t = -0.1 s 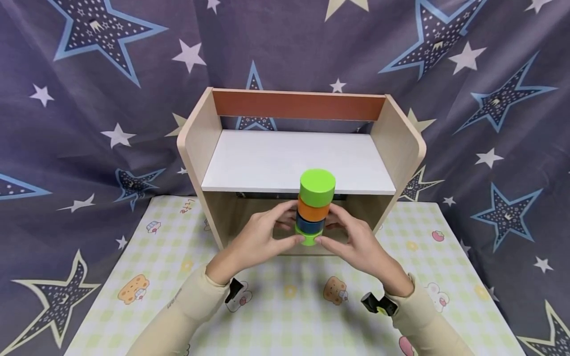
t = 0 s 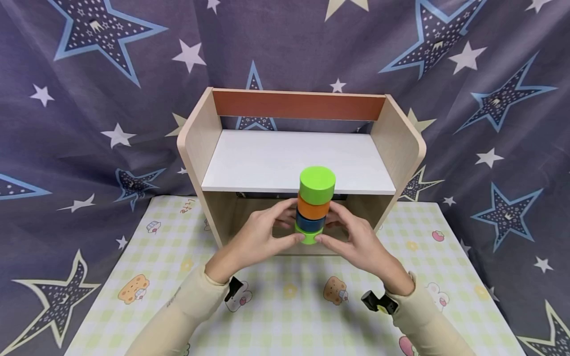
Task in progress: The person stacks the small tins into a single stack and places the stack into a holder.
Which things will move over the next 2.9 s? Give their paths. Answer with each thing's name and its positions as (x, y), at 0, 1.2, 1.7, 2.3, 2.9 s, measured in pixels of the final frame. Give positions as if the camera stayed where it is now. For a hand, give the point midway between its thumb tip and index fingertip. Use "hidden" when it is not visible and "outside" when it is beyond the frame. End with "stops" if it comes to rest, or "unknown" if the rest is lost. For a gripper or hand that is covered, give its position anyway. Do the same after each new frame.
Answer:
stack of green, orange and blue tins: (313, 204) (316, 170) (316, 161) (314, 153) (312, 147)
left hand: (297, 218) (297, 190) (296, 180) (294, 171) (293, 166)
right hand: (311, 220) (314, 191) (312, 181) (309, 172) (309, 167)

